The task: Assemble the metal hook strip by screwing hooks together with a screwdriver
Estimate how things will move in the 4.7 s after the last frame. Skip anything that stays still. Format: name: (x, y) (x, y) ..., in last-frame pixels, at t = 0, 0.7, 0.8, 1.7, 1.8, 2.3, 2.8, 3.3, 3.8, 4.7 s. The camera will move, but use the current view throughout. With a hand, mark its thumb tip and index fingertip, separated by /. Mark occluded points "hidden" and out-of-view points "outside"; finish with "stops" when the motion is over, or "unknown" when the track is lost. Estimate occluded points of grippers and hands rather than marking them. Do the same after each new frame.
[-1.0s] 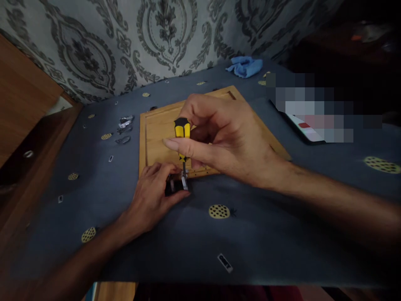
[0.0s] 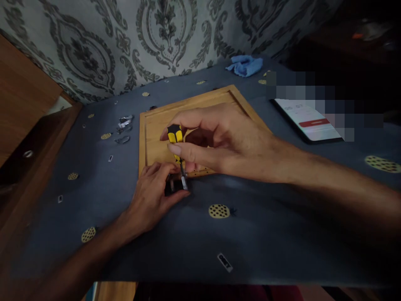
yellow and black screwdriver: (177, 140) (174, 146) (176, 146) (178, 150) (177, 148) (183, 131) (181, 139) (181, 147) (182, 146) (184, 135)
right hand: (166, 150)/(172, 157) (166, 158)/(186, 157) (164, 158)/(191, 152) (166, 158)/(191, 149) (165, 158)/(180, 152) (169, 140)/(190, 140) (171, 144)/(188, 144) (171, 157)/(171, 145) (173, 155)/(178, 149) (168, 140)/(192, 145)

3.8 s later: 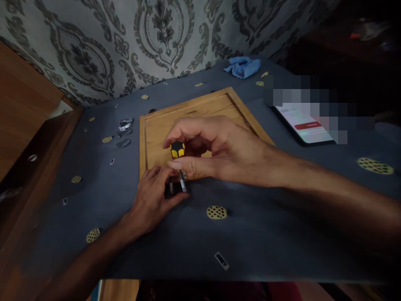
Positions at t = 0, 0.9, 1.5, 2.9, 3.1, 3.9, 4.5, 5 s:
yellow and black screwdriver: (179, 155) (181, 145) (176, 155) (180, 149) (179, 151) (180, 156) (189, 142) (182, 151)
right hand: (170, 163)/(175, 158) (165, 150)/(188, 153) (175, 163)/(180, 164) (166, 152)/(191, 153) (164, 157)/(191, 157) (169, 163)/(173, 155) (165, 146)/(191, 144) (164, 156)/(187, 156)

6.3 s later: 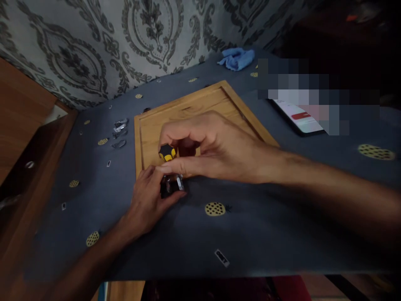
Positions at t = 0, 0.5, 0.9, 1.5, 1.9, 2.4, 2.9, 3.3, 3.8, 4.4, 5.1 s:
yellow and black screwdriver: (169, 157) (173, 147) (172, 151) (170, 153) (170, 159) (171, 150) (169, 152) (166, 157) (170, 157) (165, 159) (171, 146)
right hand: (157, 163)/(178, 163) (154, 151)/(189, 146) (156, 156)/(181, 152) (161, 163)/(162, 163) (158, 164)/(187, 158) (155, 153)/(189, 156) (157, 156)/(188, 157) (163, 166)/(165, 170) (156, 160)/(184, 164) (158, 168)/(148, 158) (150, 151)/(168, 148)

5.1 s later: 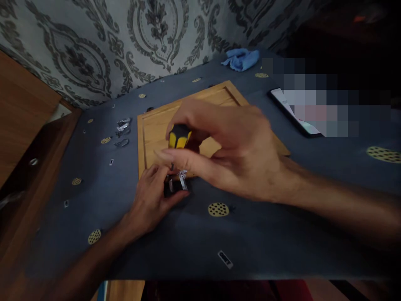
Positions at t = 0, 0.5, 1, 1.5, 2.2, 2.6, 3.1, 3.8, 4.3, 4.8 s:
yellow and black screwdriver: (179, 144) (176, 150) (173, 154) (176, 161) (178, 145) (176, 151) (175, 158) (174, 162) (175, 158) (170, 163)
right hand: (158, 149)/(175, 146) (165, 154)/(182, 158) (162, 162)/(171, 162) (160, 168)/(191, 156) (162, 147)/(186, 151) (161, 153)/(188, 159) (161, 164)/(189, 166) (164, 171)/(180, 172) (158, 169)/(178, 167) (166, 171)/(159, 172)

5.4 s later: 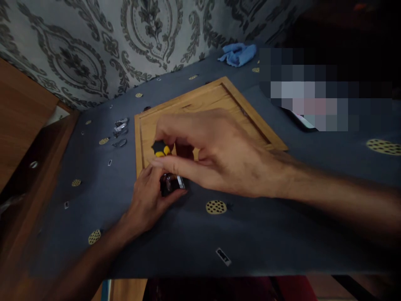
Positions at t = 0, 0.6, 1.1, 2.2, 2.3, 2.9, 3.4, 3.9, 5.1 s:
yellow and black screwdriver: (163, 154) (167, 145) (166, 150) (166, 159) (165, 160) (169, 141) (167, 147) (164, 155) (177, 132)
right hand: (151, 156)/(174, 155) (159, 148)/(182, 150) (157, 154)/(177, 156) (152, 164)/(178, 164) (150, 166)/(176, 165) (153, 145)/(185, 145) (153, 150)/(185, 148) (153, 159)/(179, 155) (174, 117)/(193, 120)

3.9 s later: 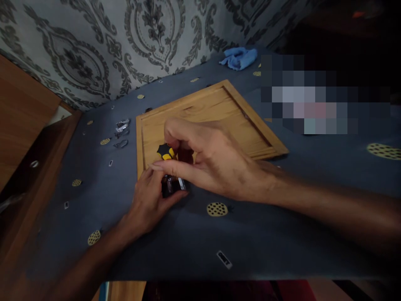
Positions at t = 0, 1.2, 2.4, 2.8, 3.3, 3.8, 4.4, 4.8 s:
yellow and black screwdriver: (167, 156) (179, 133) (206, 157) (206, 157) (206, 157) (204, 163) (196, 223) (184, 223)
left hand: (183, 186)/(173, 172) (182, 193)/(175, 171) (176, 191)/(167, 168) (187, 194)/(172, 169) (190, 196)/(173, 166) (192, 193)/(174, 165) (162, 197)/(166, 191) (200, 257)/(184, 213)
right hand: (156, 161)/(182, 156) (176, 119)/(195, 122) (184, 187)/(183, 176) (182, 189)/(183, 178) (184, 187)/(181, 178) (204, 167)/(208, 169) (194, 221)/(191, 221) (173, 220)/(181, 227)

